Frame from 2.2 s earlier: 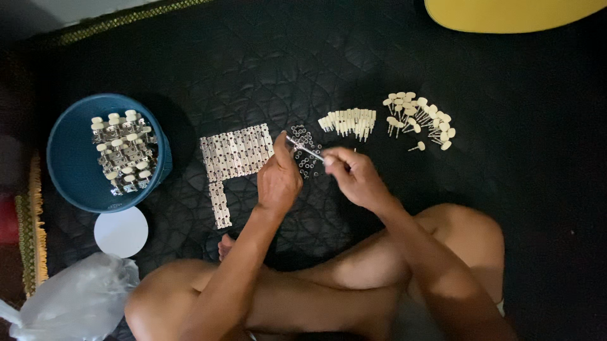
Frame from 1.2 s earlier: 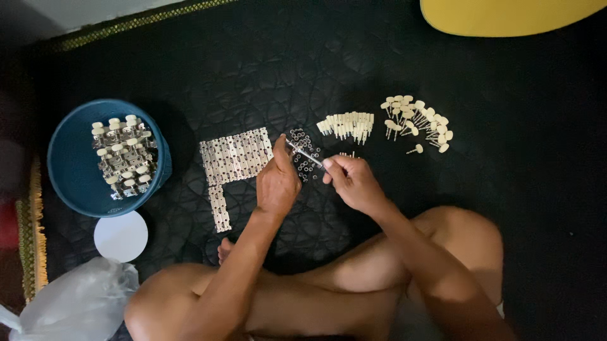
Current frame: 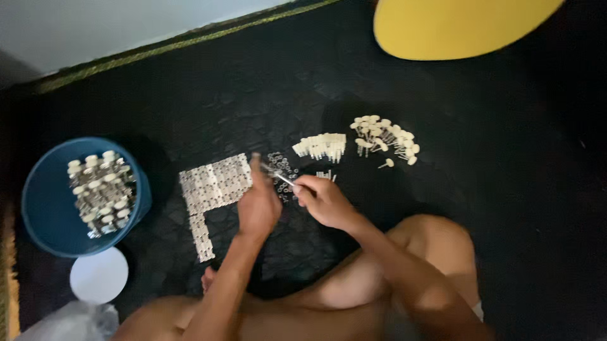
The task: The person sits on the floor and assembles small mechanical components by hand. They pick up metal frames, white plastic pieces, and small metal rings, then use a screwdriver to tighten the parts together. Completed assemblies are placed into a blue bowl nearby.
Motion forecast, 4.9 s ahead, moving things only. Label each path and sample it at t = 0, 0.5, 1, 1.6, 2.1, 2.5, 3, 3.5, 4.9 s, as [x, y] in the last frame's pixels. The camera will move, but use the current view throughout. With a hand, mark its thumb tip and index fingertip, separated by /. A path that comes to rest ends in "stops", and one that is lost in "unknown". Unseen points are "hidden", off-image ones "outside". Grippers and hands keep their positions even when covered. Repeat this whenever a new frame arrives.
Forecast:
screwdriver with dark handle: [292, 184] [307, 225] stops
metal tuner frame assembly: [264, 170] [255, 175] [254, 176] [269, 185] [276, 175] [279, 172] [290, 178] stops
white-knob tuning peg: [412, 160] [412, 160] [412, 160] [413, 160] [412, 158] [378, 158] [298, 180] [296, 181] [295, 189]
left hand: [270, 188]/[263, 157] [251, 166]/[261, 166] [253, 169]/[262, 170] [268, 177]/[266, 168] [275, 177]/[280, 174] [280, 182]/[283, 163] [290, 182]/[300, 174] [289, 188]/[298, 176] [283, 183]/[295, 183]
right hand: [297, 188]/[291, 189] [308, 229]/[305, 225] [417, 155]/[413, 154] [416, 161]/[419, 158] [411, 163]/[412, 159] [382, 166]/[380, 163] [300, 182]/[295, 176] [299, 182]/[292, 179] [297, 188]/[295, 184]

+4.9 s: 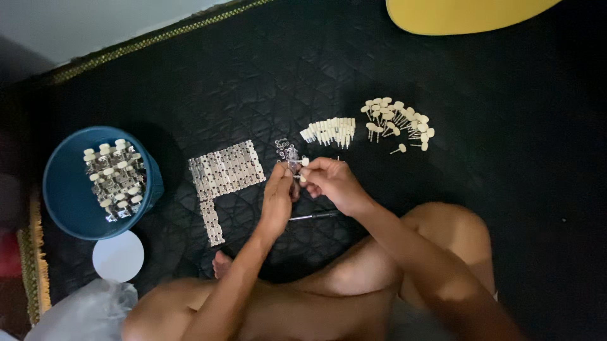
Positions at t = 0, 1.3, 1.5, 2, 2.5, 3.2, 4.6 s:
metal tuner frame assembly: [294, 170] [288, 168] [289, 169] [285, 163] [288, 193] outside outside
white-knob tuning peg: [302, 178] [295, 177] [297, 176] [295, 165] [300, 193] outside outside
small metal pin: [342, 167] [342, 167] [341, 167] [340, 166] [341, 176] outside hidden
left hand: [289, 172]/[301, 172] [284, 172]/[295, 168] [284, 170]/[295, 166] [286, 177]/[285, 159] [289, 199]/[289, 179] outside outside
right hand: [303, 177]/[301, 173] [298, 177]/[297, 177] [310, 168]/[309, 178] [339, 172]/[338, 157] [341, 178]/[342, 174] outside/[328, 339] outside

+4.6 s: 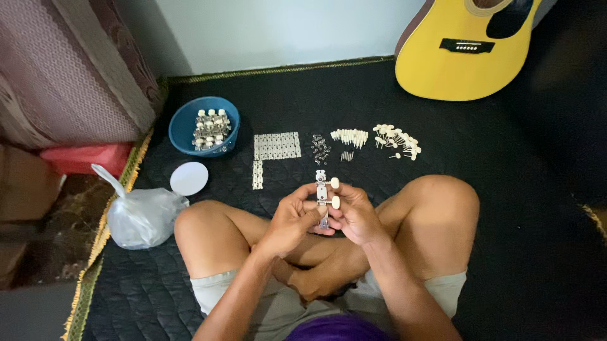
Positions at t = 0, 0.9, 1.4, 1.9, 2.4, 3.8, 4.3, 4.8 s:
metal tuner frame assembly: [322, 199] [300, 137] [298, 158] [306, 163] [303, 163] [306, 166] [305, 165] [299, 160]
white-knob tuning peg: [334, 202] [310, 138] [305, 158] [313, 164] [309, 163] hidden hidden [306, 160]
small metal ring: hidden hidden hidden [326, 166] [303, 152] [305, 162] [303, 156] hidden
left hand: [329, 209]/[330, 186] [307, 145]/[310, 138] [299, 161]/[301, 155] [305, 167]/[307, 161] [304, 167]/[307, 162] [305, 170]/[308, 166] [307, 167]/[309, 164] [300, 165]/[301, 160]
right hand: [326, 198]/[326, 197] [305, 140]/[299, 138] [334, 156]/[332, 155] [327, 166]/[326, 166] [308, 153]/[303, 150] [308, 163]/[302, 161] [307, 157]/[302, 156] [333, 190]/[330, 182]

